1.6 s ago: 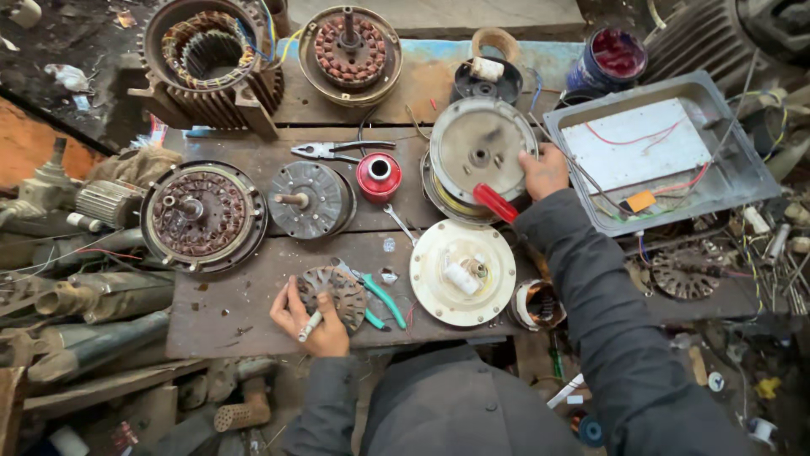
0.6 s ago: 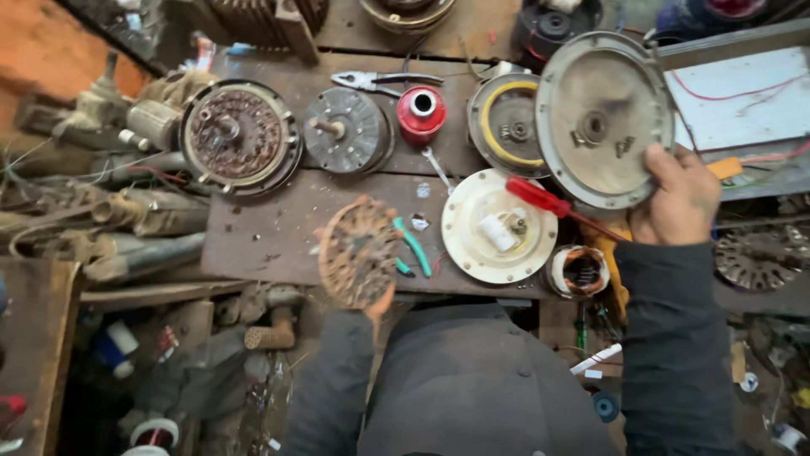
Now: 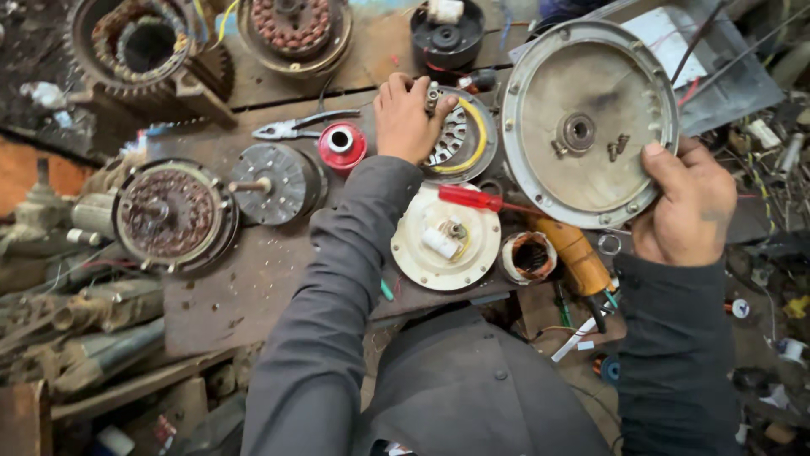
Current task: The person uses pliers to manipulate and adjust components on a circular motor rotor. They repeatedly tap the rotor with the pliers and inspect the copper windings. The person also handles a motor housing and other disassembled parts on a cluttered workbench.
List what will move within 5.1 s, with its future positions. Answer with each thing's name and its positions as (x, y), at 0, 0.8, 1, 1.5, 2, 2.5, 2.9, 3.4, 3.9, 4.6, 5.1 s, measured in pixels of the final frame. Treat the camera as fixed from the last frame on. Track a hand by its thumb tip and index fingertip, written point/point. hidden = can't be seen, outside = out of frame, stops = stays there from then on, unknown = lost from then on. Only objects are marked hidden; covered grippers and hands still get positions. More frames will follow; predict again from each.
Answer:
bare slotted steel stator core with shaft: (438, 130) (454, 135) (456, 136) (454, 136) (455, 138) (455, 138) (453, 139) (453, 137) (447, 132) (439, 128) (444, 93)
round grey motor cover plate: (589, 124) (606, 144) (606, 143) (619, 149) (620, 151) (612, 153) (603, 157) (628, 161) (628, 164) (549, 164) (543, 185)
left hand: (453, 100)/(427, 85) (466, 101)/(443, 96) (468, 103)/(445, 97) (466, 106)/(443, 100) (468, 105)/(445, 96) (469, 107)/(446, 96) (462, 117)/(444, 105) (453, 123)/(454, 95) (437, 118)/(443, 107) (433, 115)/(429, 100) (429, 83)/(427, 68)
right hand: (653, 151)/(649, 130) (675, 164)/(673, 146) (676, 163)/(672, 145) (686, 172)/(687, 152) (690, 170)/(690, 148) (684, 168)/(685, 148) (675, 172)/(676, 154) (697, 180)/(695, 159) (697, 186)/(697, 164) (601, 179)/(603, 167) (594, 199)/(599, 185)

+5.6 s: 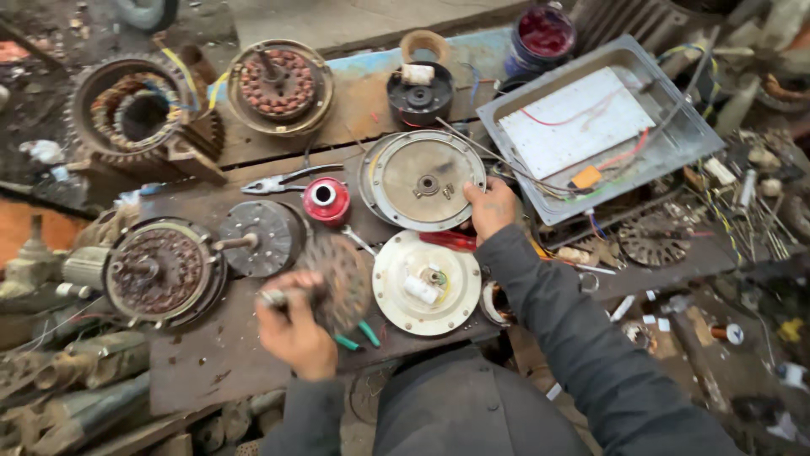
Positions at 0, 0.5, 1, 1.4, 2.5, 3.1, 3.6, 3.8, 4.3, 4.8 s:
bare slotted steel stator core with shaft: (334, 281) (298, 332) (282, 328) (287, 325) (285, 329) (285, 329) (285, 329) (302, 307) (248, 333) (271, 321)
round grey motor cover plate: (428, 181) (434, 170) (435, 164) (409, 173) stops
copper-wound rotor with shaft: (276, 82) (276, 82) (276, 82) (276, 82) (398, 243) (598, 403) (523, 389) (469, 392) (423, 396) (470, 370)
brass-rimmed motor housing dish: (280, 87) (280, 87) (280, 87) (280, 87) (389, 244) (591, 405) (515, 388) (463, 389) (419, 394) (465, 372)
left hand: (296, 291)/(291, 287) (286, 336)/(280, 330) (281, 337)/(245, 319) (293, 337)/(249, 322) (286, 383)/(229, 357) (355, 397)/(318, 403) (296, 339)/(254, 340) (295, 308)/(283, 301) (245, 335)/(242, 326) (261, 324)/(256, 318)
right hand: (468, 185)/(471, 178) (459, 177)/(487, 168) (462, 171)/(492, 160) (370, 136)/(395, 133) (427, 209)/(413, 209) (637, 399)/(621, 385) (555, 383)/(542, 369) (513, 387)/(491, 375) (456, 406)/(453, 386) (506, 380)/(499, 359)

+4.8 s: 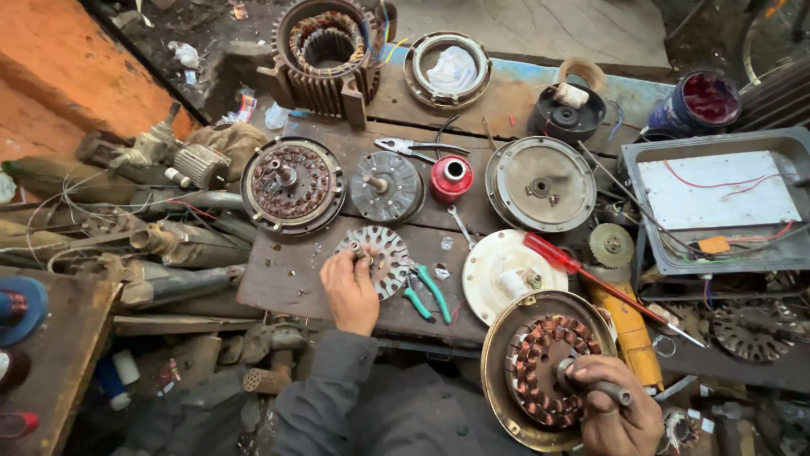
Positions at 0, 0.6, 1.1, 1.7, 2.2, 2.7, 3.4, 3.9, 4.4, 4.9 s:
bare slotted steel stator core with shaft: (376, 261) (443, 244) (430, 245) stops
copper-wound rotor with shaft: (557, 370) (533, 365) (386, 303) (351, 278) (347, 278) (343, 273) (304, 303) (314, 305) (319, 299) (325, 290)
brass-rimmed motor housing dish: (551, 370) (528, 365) (386, 305) (344, 283) (341, 282) (341, 282) (302, 305) (310, 308) (317, 303) (322, 293)
steel combination pliers: (413, 148) (413, 148) (413, 148) (413, 148) (416, 149) (527, 64) (388, 298) (378, 302) (408, 285) (386, 304)
left hand: (365, 260)/(361, 254) (441, 236)/(438, 223) (367, 326)/(344, 271) (358, 269)/(321, 251) (353, 274)/(345, 263) (351, 262)/(345, 266) (316, 295)/(317, 296) (329, 300)/(330, 301) (331, 287)/(337, 289) (338, 284)/(336, 294)
right hand: (599, 389)/(588, 371) (569, 387)/(564, 365) (385, 311)/(384, 295) (406, 155)/(397, 133) (432, 162)/(426, 135) (515, 139)/(530, 105) (398, 343)/(407, 288) (391, 348)/(378, 290) (406, 329)/(409, 284) (402, 344)/(395, 293)

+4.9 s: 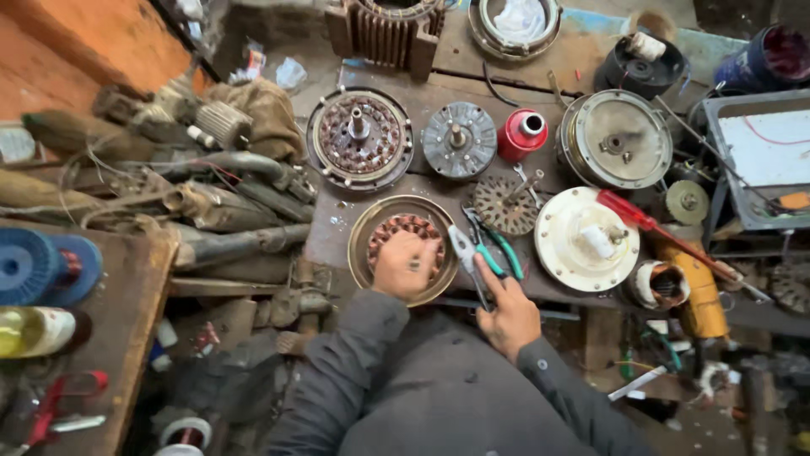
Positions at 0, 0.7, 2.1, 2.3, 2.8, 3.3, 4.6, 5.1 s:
copper-wound rotor with shaft: (406, 248) (400, 248) (402, 243) (411, 246) (404, 246) (416, 238) (351, 260) (388, 279)
steel combination pliers: (470, 262) (511, 222) (613, 323) (491, 233) (487, 241) (471, 259) (442, 232) (447, 239)
left hand: (422, 241)/(419, 252) (424, 231)/(422, 241) (415, 225)/(416, 239) (422, 220)/(421, 229) (422, 225)/(423, 247) (420, 217)/(425, 237) (272, 243)/(293, 279) (305, 248)/(325, 289)
right hand: (485, 301)/(488, 249) (506, 274)/(524, 227) (500, 283)/(520, 247) (486, 282)/(498, 232) (488, 291)/(498, 239) (481, 300)/(484, 248) (445, 260)/(445, 231) (407, 295)/(405, 266)

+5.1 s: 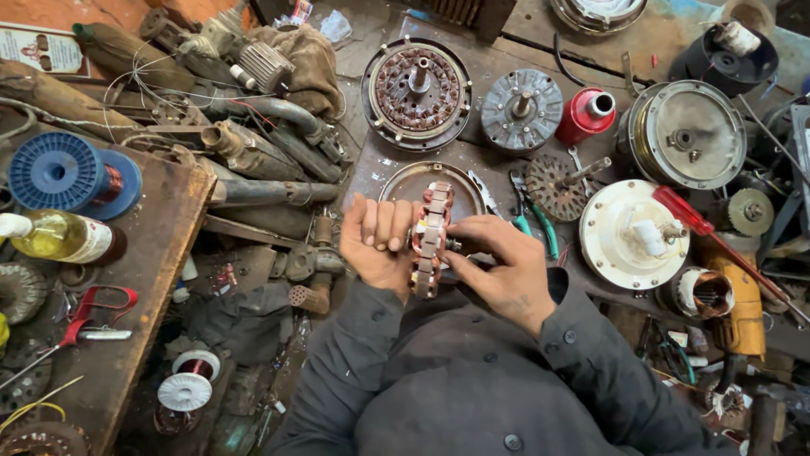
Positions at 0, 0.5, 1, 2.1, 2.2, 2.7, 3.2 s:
copper-wound rotor with shaft: (432, 239) (452, 265) (475, 303) (491, 318) (495, 320) (482, 328) (467, 314)
left hand: (352, 195)/(365, 240) (344, 216)/(361, 272) (343, 272)/(363, 312) (344, 280)/(360, 318) (347, 283)/(366, 321) (331, 280)/(354, 322) (321, 250)/(349, 307)
right hand: (448, 258)/(452, 228) (481, 294)/(483, 259) (499, 313)/(507, 288) (522, 334)/(529, 309) (529, 330)/(536, 311) (573, 303)/(529, 314) (495, 327)/(514, 296)

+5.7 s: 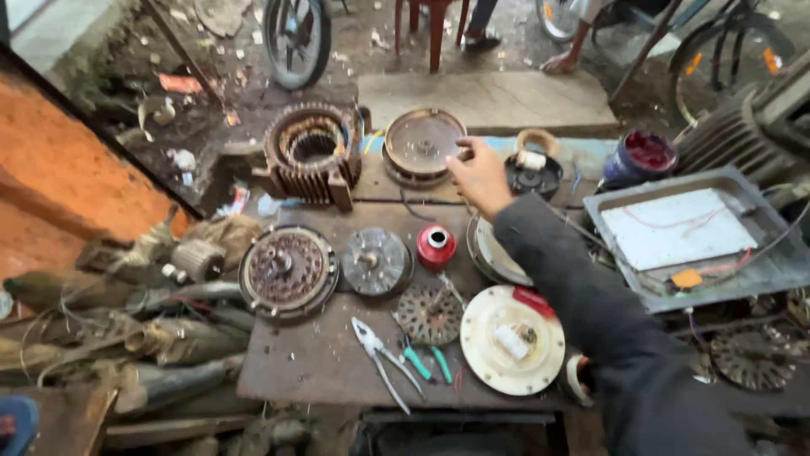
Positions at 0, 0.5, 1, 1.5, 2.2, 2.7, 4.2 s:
copper-wound rotor with shaft: hidden (290, 453) (319, 368) (315, 362) (324, 359) (328, 362) (333, 369)
green-handled wire cutters: (423, 358) (423, 358) (423, 348) (438, 377) (418, 398) (396, 390) (376, 418)
left hand: (278, 438)/(293, 442) (252, 455)/outside (304, 342)/(307, 352) (319, 346)/(295, 315) (317, 340)/(313, 324) (330, 347)/(331, 324) (347, 378)/(350, 341)
right hand: (450, 174)/(456, 160) (426, 383)/(429, 368) (425, 371)/(435, 357) (446, 404)/(454, 396) (417, 438)/(407, 426) (413, 426)/(400, 394) (379, 441)/(388, 420)

